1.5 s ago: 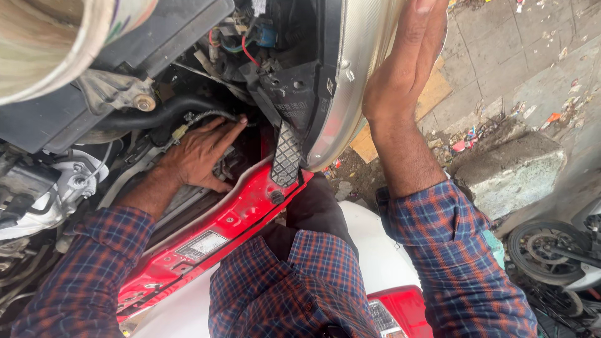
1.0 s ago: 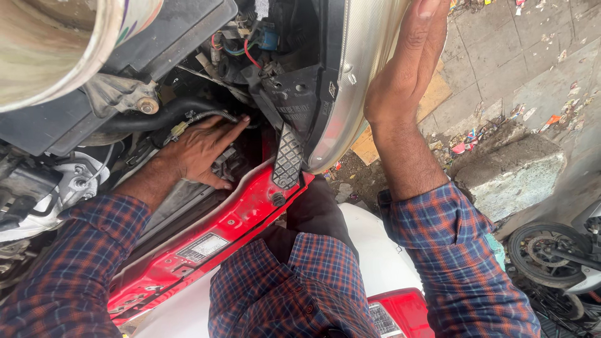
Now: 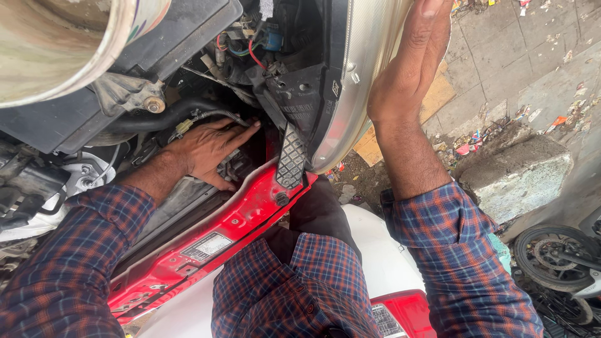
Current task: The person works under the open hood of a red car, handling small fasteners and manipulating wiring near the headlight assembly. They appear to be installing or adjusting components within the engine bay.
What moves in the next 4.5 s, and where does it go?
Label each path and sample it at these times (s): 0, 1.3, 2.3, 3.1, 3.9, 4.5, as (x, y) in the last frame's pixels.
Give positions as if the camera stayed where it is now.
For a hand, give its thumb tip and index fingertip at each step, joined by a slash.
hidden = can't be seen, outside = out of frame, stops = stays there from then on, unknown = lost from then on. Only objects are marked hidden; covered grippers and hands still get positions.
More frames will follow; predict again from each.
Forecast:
left hand: (234, 193)/(255, 121) (231, 187)/(250, 114) (236, 187)/(253, 116) (230, 191)/(247, 110) (234, 189)/(255, 113) (233, 190)/(260, 116)

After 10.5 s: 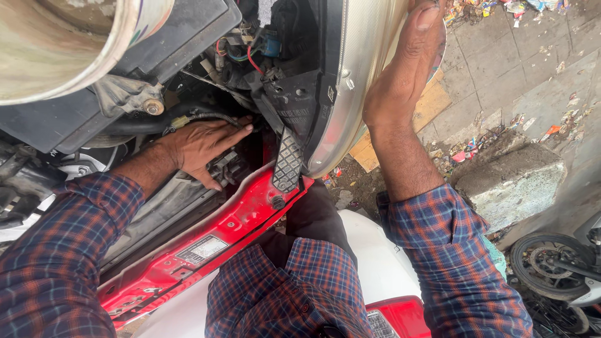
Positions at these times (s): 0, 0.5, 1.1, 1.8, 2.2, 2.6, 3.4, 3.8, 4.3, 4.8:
left hand: (216, 190)/(254, 124) (219, 191)/(256, 125) (221, 190)/(249, 122) (222, 187)/(239, 125) (224, 187)/(241, 122) (226, 184)/(240, 122) (231, 190)/(258, 117) (230, 185)/(254, 117) (211, 174)/(211, 160) (141, 308)/(176, 268)
right hand: (426, 21)/outside (427, 21)/outside (428, 23)/outside (424, 21)/outside (429, 18)/outside (426, 17)/outside (420, 20)/outside (419, 17)/outside (404, 19)/outside (217, 325)/(209, 304)

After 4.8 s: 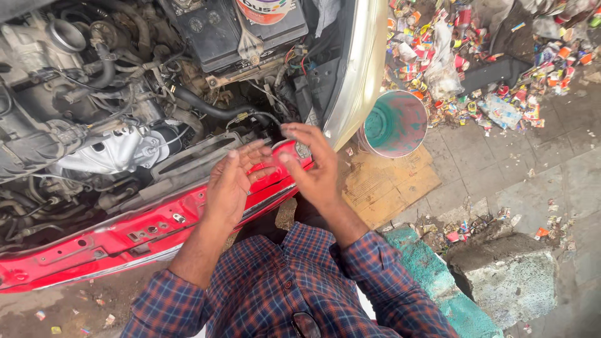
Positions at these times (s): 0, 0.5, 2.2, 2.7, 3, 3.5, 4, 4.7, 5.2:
left hand: (235, 153)/(257, 143) (266, 239)/(229, 182) unknown
right hand: (289, 153)/(290, 131) (258, 255)/(267, 239) (230, 215)/(211, 154) (251, 168)/(148, 181) (243, 169)/(163, 170) (247, 187)/(156, 190) (215, 226)/(140, 194) (214, 208)/(149, 205) (169, 323)/(104, 256)

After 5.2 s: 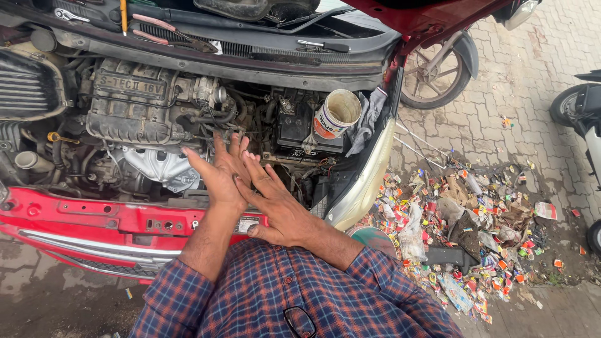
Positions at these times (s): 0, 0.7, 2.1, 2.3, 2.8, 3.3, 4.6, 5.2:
left hand: (185, 153)/(218, 130) (211, 161)/(232, 154) (297, 218)/(300, 224) (284, 224)/(289, 228) (238, 214)/(246, 217) (213, 227)/(219, 226) (218, 129)/(196, 116) (229, 139)/(210, 119)
right hand: (248, 232)/(235, 179) (258, 224)/(251, 209) (318, 244)/(320, 253) (327, 240)/(326, 254) (297, 214)/(296, 226) (284, 210)/(285, 221) (294, 189)/(298, 187) (296, 189)/(299, 192)

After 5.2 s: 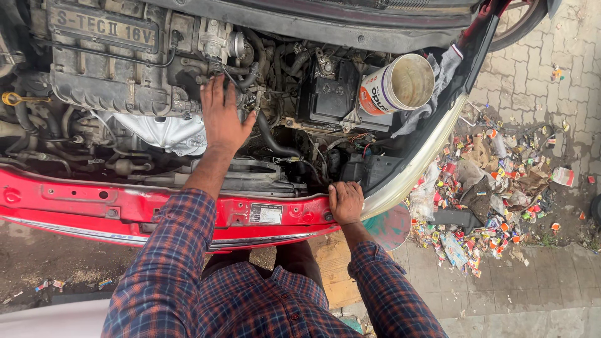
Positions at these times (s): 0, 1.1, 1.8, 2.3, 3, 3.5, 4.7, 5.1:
small black wiring connector with blue seal: hidden hidden hidden hidden (232, 81) (227, 72) (258, 99) (246, 114)
left hand: (254, 113)/(229, 84) (264, 229)/(261, 223) (254, 250)/(240, 230) (227, 125)/(205, 111) (236, 89)/(217, 74) (230, 89)/(217, 75) (229, 90)/(226, 87) (248, 77)/(253, 87)
right hand: (331, 185)/(333, 187) (324, 194)/(324, 196) (256, 251)/(256, 245) (281, 185)/(291, 179) (238, 82)/(247, 62) (230, 76)/(241, 54) (261, 104)/(272, 92) (250, 117)/(261, 107)

